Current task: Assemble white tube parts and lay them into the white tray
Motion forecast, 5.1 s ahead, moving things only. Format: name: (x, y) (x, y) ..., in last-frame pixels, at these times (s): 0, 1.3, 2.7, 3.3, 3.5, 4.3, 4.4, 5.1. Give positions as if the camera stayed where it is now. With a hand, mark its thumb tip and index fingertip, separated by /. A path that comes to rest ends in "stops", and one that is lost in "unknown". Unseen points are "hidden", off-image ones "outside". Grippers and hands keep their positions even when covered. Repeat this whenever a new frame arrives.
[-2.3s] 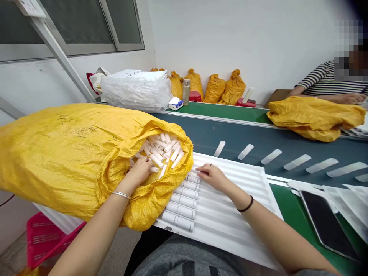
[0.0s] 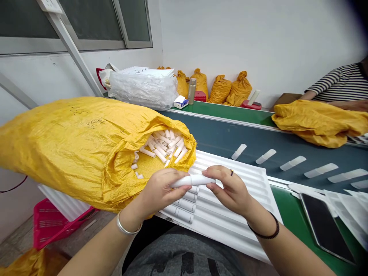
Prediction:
white plastic tube: (182, 182) (223, 141) (244, 144) stops
white printed cap: (202, 180) (219, 147) (237, 150) stops
white plastic tube: hidden hidden (170, 173) (178, 176) (177, 174) (184, 172) (183, 172) (174, 163)
white printed cap: (193, 177) (193, 177) (198, 173) (196, 178) (195, 177) (195, 174) (195, 173) (185, 166)
right hand: (209, 184)/(202, 175) (218, 151)/(222, 152) (205, 175)/(201, 168) (203, 174)/(201, 177) (202, 175)/(200, 178) (200, 173)/(197, 181) (200, 174)/(195, 177) (192, 188)/(186, 178)

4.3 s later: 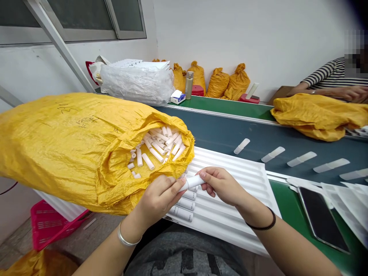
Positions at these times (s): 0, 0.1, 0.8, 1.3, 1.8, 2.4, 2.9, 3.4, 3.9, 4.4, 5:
white plastic tube: (182, 186) (180, 185) hidden (221, 137) (234, 138) stops
white printed cap: (195, 181) (195, 180) (185, 179) (218, 142) (227, 146) stops
white plastic tube: hidden hidden hidden hidden (166, 154) (181, 174) (179, 183) (181, 186) (182, 183) (221, 139) (228, 141)
white printed cap: (189, 187) (189, 187) (189, 187) (189, 187) (187, 185) (205, 169) (201, 176) (197, 182) (197, 181) (218, 145) (227, 150)
left hand: (179, 192)/(188, 179) (179, 190)/(186, 178) (183, 195)/(183, 169) (145, 164)/(151, 163) (166, 161)/(163, 153) (176, 174)/(176, 167) (180, 185)/(184, 173) (177, 189)/(188, 174) (187, 188)/(191, 171) (144, 161)/(143, 156) (168, 169)/(165, 161)
right hand: (199, 173)/(196, 180) (199, 173)/(194, 176) (192, 187)/(185, 178) (215, 145)/(219, 144) (194, 189)/(192, 188) (209, 174)/(205, 164) (207, 176)/(200, 168) (202, 178)/(195, 175) (199, 182)/(193, 173) (217, 147)/(220, 147) (195, 200)/(192, 197)

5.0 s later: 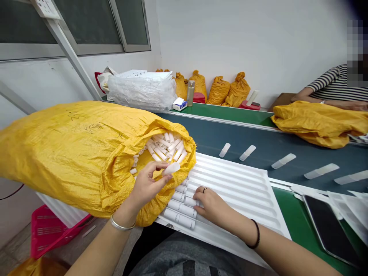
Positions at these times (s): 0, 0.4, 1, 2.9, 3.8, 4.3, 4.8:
white plastic tube: (171, 169) (171, 177) (180, 185) (238, 148) stops
white printed cap: (190, 202) (196, 186) (203, 182) (233, 155) stops
white plastic tube: hidden hidden hidden hidden (180, 203) (181, 210) (208, 147)
white printed cap: (187, 212) (187, 212) (187, 212) (187, 212) (201, 183) (204, 192) (211, 153)
left hand: (170, 175)/(167, 166) (171, 176)/(164, 164) (181, 190)/(183, 179) (160, 163)/(163, 160) (179, 183)/(176, 177) (184, 196)/(187, 183) (168, 176)/(165, 159)
right hand: (197, 207)/(194, 204) (199, 190)/(197, 182) (211, 183)/(204, 174) (214, 159)/(218, 162) (211, 186)/(200, 174) (209, 189)/(204, 179) (206, 153)/(207, 150)

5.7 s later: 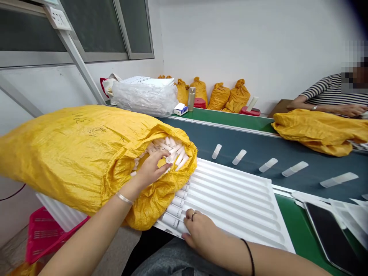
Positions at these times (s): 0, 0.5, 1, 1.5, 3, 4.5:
white plastic tube: (170, 159) (183, 190) (176, 189) (181, 188) (248, 159) (248, 159)
white printed cap: (183, 228) (199, 190) (200, 189) (199, 188) (242, 166) (242, 166)
white grooved tray: (222, 212) (222, 212) (222, 212) (222, 212) (226, 212) (247, 219)
left hand: (169, 164)/(170, 157) (184, 198)/(187, 183) (174, 193)/(179, 183) (172, 193)/(181, 181) (176, 206)/(185, 202) (180, 194)/(189, 187)
right hand: (185, 235)/(186, 228) (201, 193)/(192, 182) (209, 192)/(203, 184) (207, 187)/(202, 180) (217, 164)/(215, 163) (243, 173)/(240, 173)

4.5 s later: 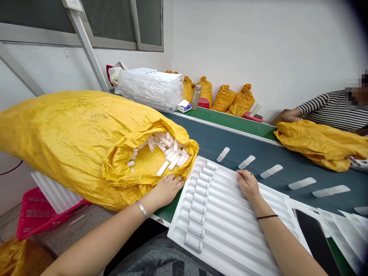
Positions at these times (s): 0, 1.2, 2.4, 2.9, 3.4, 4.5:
white plastic tube: hidden hidden (157, 190) (170, 170) hidden hidden
white printed cap: (212, 166) (212, 166) (212, 166) (207, 162) (247, 184) (301, 197)
white grooved tray: (237, 217) (229, 214) stops
large yellow woven sack: (98, 146) (99, 148) (104, 150) stops
left hand: (175, 187)/(184, 182) (154, 223)/(164, 214) (152, 201)/(158, 198) (158, 177)/(161, 172) (192, 183)/(181, 164) (203, 197)/(217, 188)
right hand: (238, 174)/(235, 174) (234, 170)/(230, 168) (210, 160)/(205, 158) (205, 163)/(204, 161) (212, 193)/(208, 182) (222, 197)/(216, 192)

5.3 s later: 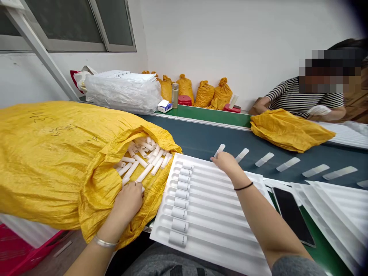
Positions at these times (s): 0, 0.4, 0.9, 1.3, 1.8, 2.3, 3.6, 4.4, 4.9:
white printed cap: (217, 154) (216, 162) stops
white plastic tube: (141, 189) (149, 185) (166, 192) (160, 190) (163, 195) (166, 203) (215, 151) stops
white printed cap: (187, 166) (190, 164) (181, 191) (181, 194) (184, 194) (180, 203) (207, 162) stops
white plastic tube: hidden hidden hidden hidden hidden hidden (142, 180) (156, 191) (162, 201)
white printed cap: (186, 172) (186, 172) (186, 172) (186, 172) (186, 172) (186, 172) (184, 172) (179, 185) (177, 196)
left hand: (142, 190)/(142, 189) (151, 188)/(150, 179) (166, 200)/(168, 185) (166, 203)/(160, 173) (158, 203)/(164, 190) (162, 209)/(171, 198) (140, 181)/(130, 165) (156, 198)/(161, 186) (160, 207)/(169, 193)
right hand: (209, 158)/(211, 162) (191, 169)/(189, 165) (188, 197)/(180, 188) (192, 201)/(183, 192) (191, 196)/(185, 185) (183, 205)/(176, 200) (188, 174)/(187, 172) (186, 186)/(180, 178) (180, 197)/(174, 195)

